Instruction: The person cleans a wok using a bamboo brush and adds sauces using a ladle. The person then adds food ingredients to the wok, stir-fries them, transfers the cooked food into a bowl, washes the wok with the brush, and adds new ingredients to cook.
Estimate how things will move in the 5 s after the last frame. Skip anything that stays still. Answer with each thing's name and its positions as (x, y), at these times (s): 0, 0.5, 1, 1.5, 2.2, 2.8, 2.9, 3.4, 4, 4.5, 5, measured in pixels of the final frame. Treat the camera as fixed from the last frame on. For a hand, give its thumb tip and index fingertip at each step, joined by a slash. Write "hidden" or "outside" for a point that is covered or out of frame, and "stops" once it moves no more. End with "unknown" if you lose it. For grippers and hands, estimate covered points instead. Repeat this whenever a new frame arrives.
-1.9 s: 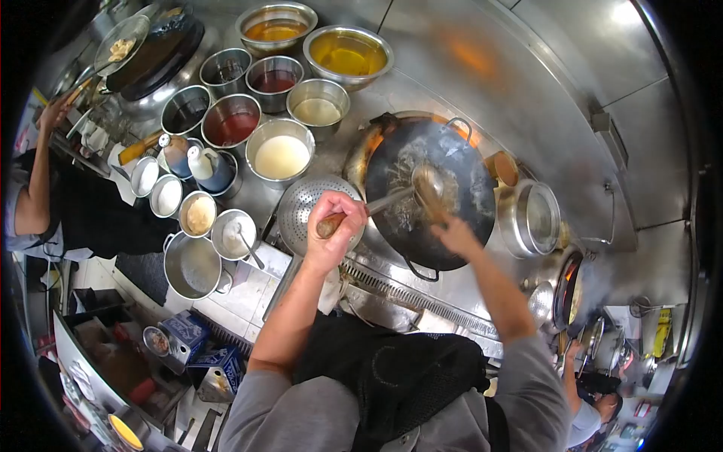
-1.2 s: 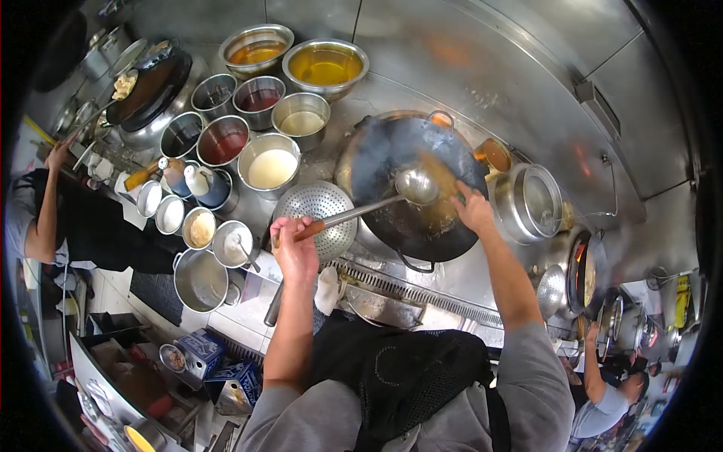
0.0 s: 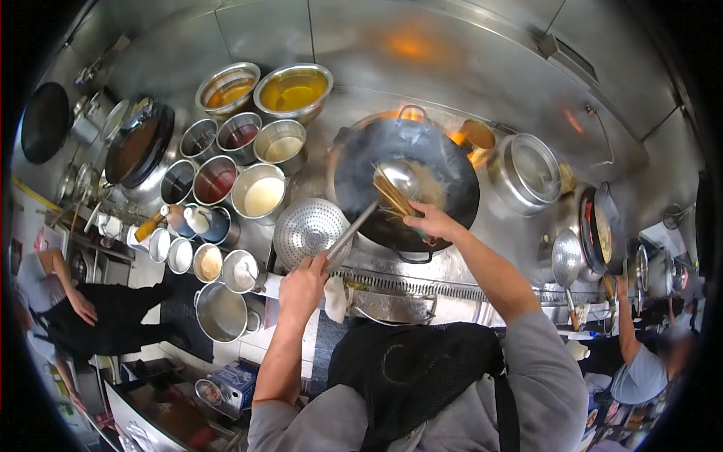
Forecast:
long steel ladle with wooden handle: (366, 215) (387, 212) (396, 219) (399, 194) (402, 199) (394, 229) (404, 230) (405, 215) (480, 216) (504, 264) (487, 272)
bamboo wok brush with green grip: (398, 200) (413, 179) (468, 140) (485, 177) (460, 148) (432, 192) (457, 179) (542, 130) (576, 202) (562, 271) (499, 206)
left hand: (325, 273)/(322, 254) (349, 274)/(359, 277) (346, 278)/(339, 259) (349, 285)/(362, 283) (367, 301)/(380, 290) (365, 300)/(363, 286) (346, 295)/(349, 276) (364, 288)/(361, 273) (394, 297)/(391, 274) (431, 332)/(430, 311) (449, 339)/(448, 326)
right hand: (405, 213)/(409, 200) (427, 209)/(426, 181) (478, 166)/(492, 138) (510, 203)/(506, 175) (463, 193)/(479, 172) (445, 218)/(453, 195) (462, 202)/(474, 180) (534, 170)/(555, 150) (591, 228)/(595, 197) (572, 293)/(573, 272) (513, 241)/(515, 224)

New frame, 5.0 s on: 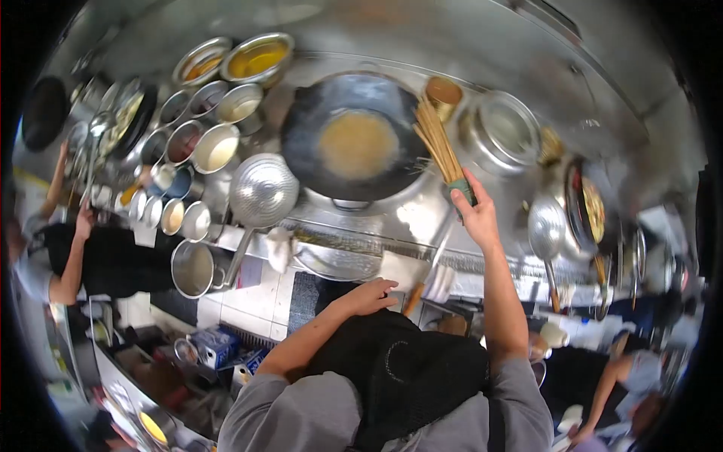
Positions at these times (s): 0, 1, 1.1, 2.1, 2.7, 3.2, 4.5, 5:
bamboo wok brush with green grip: (441, 150) (361, 121) (335, 131) (364, 180) (360, 176) (367, 172) (397, 160) (398, 162)
small folded white cloth: (279, 249) (286, 246) (282, 244) (348, 212) stops
left hand: (392, 300)/(394, 286) (290, 248)/(277, 235) (286, 241)/(278, 233) (345, 197)/(348, 198) (339, 195)/(340, 199) (338, 194)/(343, 196) (336, 198)/(341, 199) (339, 200)/(344, 200)
right hand: (457, 189)/(464, 173) (368, 137)/(375, 122) (338, 143)/(350, 134) (401, 187)/(389, 167) (386, 186)/(383, 170) (397, 181)/(392, 163) (420, 159)/(416, 149) (411, 182)/(408, 158)

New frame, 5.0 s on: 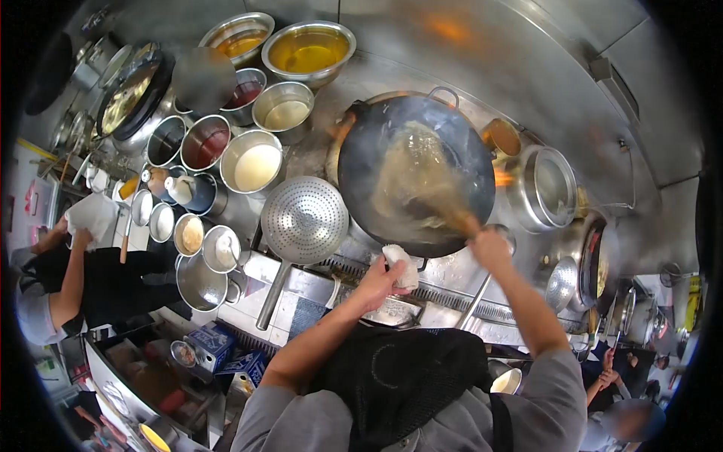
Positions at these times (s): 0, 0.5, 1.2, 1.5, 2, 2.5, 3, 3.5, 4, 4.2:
bamboo wok brush with green grip: (458, 217) (401, 218) (455, 208) (398, 184) (417, 186) (425, 189) (414, 154) (494, 213) (474, 312) (500, 289)
black two-handled wok: (416, 176) (417, 177) (416, 177) (416, 177) (417, 177) (416, 176) (416, 175) (421, 178) (423, 192) (424, 191)
small folded white cloth: (400, 266) (400, 265) (400, 265) (400, 265) (400, 266) (400, 266) (400, 265) (400, 265) (399, 279) (406, 293)
left hand: (402, 258)/(402, 253) (402, 258)/(400, 253) (402, 258)/(401, 254) (402, 257)/(401, 252) (404, 258)/(403, 253) (403, 259)/(401, 254) (403, 257)/(401, 254) (405, 250)/(406, 250) (407, 266)/(407, 262) (414, 280)/(408, 276)
right hand: (467, 241)/(468, 215) (423, 232)/(423, 217) (468, 231)/(471, 208) (408, 207)/(417, 191) (428, 204)/(431, 185) (424, 204)/(433, 189) (414, 180)/(423, 167) (500, 235)/(511, 219) (465, 342)/(486, 322) (490, 326)/(500, 300)

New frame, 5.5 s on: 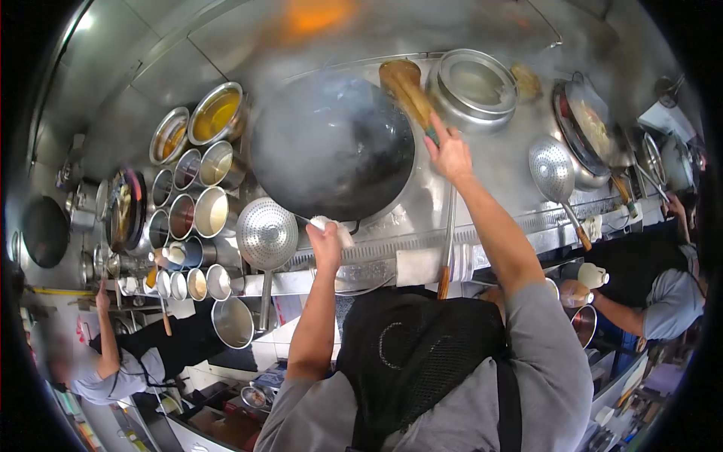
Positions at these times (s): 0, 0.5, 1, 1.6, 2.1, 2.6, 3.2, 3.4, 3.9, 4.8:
long steel ladle with wooden handle: (451, 226) (451, 226) (451, 226) (451, 226) (451, 226) (451, 226) (451, 226) (451, 226) (469, 169) (275, 112)
bamboo wok brush with green grip: (415, 104) (425, 234) (405, 149) outside (357, 149) (373, 62) (445, 121) (416, 232) stops
black two-handled wok: (331, 147) (326, 153) (346, 168) (321, 152) stops
small folded white cloth: (333, 231) (332, 230) (331, 228) (330, 225) (333, 227) (333, 230) (294, 282) (296, 279) (294, 284) (294, 284)
left hand: (331, 221)/(323, 218) (330, 215)/(335, 215) (345, 255)/(330, 255) (327, 212)/(322, 220) (329, 215)/(330, 217) (323, 214)/(328, 218) (294, 275)/(285, 268) (300, 277)/(285, 266) (314, 321)/(298, 326) (307, 347)/(311, 346)
right hand: (428, 144)/(435, 114) (428, 271)/(444, 234) (410, 198)/(419, 172) (349, 48)/(362, 16) (360, 165)/(363, 142) (354, 100)/(367, 76) (426, 155)/(446, 139) (418, 256)/(427, 233) (455, 199)/(459, 191) (306, 148)/(310, 121)

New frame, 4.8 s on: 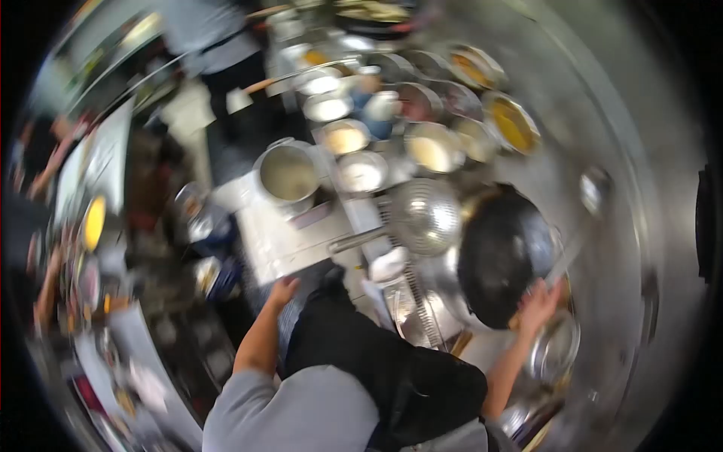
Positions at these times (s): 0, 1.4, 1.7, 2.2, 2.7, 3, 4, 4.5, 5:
long steel ladle with wooden handle: (568, 251) (508, 337) (496, 314) (491, 312) (485, 310) (483, 307) (454, 121) (457, 134) (497, 163)
left hand: (298, 277)/(296, 277) (298, 313)/(293, 314) (259, 332)/(255, 327) unknown
right hand: (542, 280)/(556, 274) (496, 356)/(496, 346) (494, 337)/(488, 328) unknown

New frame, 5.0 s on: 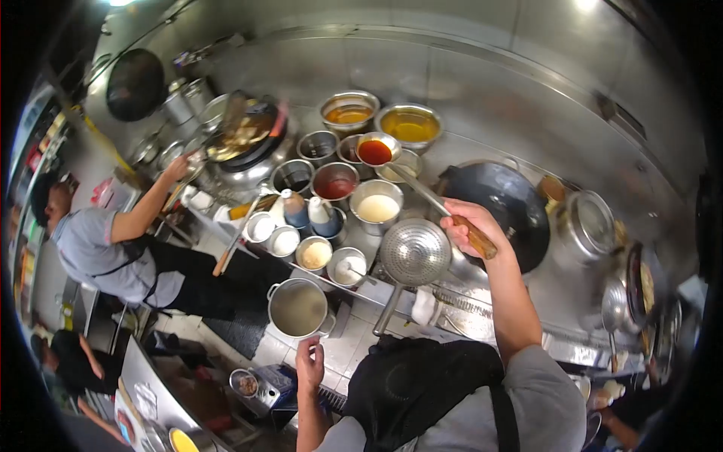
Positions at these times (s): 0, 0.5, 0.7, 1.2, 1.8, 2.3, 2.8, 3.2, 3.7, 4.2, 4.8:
long steel ladle with wooden handle: (420, 189) (515, 258) (534, 274) (563, 414) outside outside outside outside (574, 389) (529, 263) (520, 239)
left hand: (319, 341)/(318, 338) (402, 319)/(404, 312) (429, 332)/(433, 325) (497, 357)/(501, 355) (506, 408)/(509, 408) (497, 424)/(502, 423) (504, 431)/(508, 430) (501, 425)/(505, 424) (483, 364)/(489, 359) (419, 273)/(424, 264) (375, 212)/(374, 207)
right hand: (451, 203)/(441, 199) (515, 295)/(519, 281) (529, 330)/(541, 308) outside/(533, 440) outside outside outside outside (558, 444)/(564, 427) (529, 319)/(537, 298) (518, 300)/(528, 282)

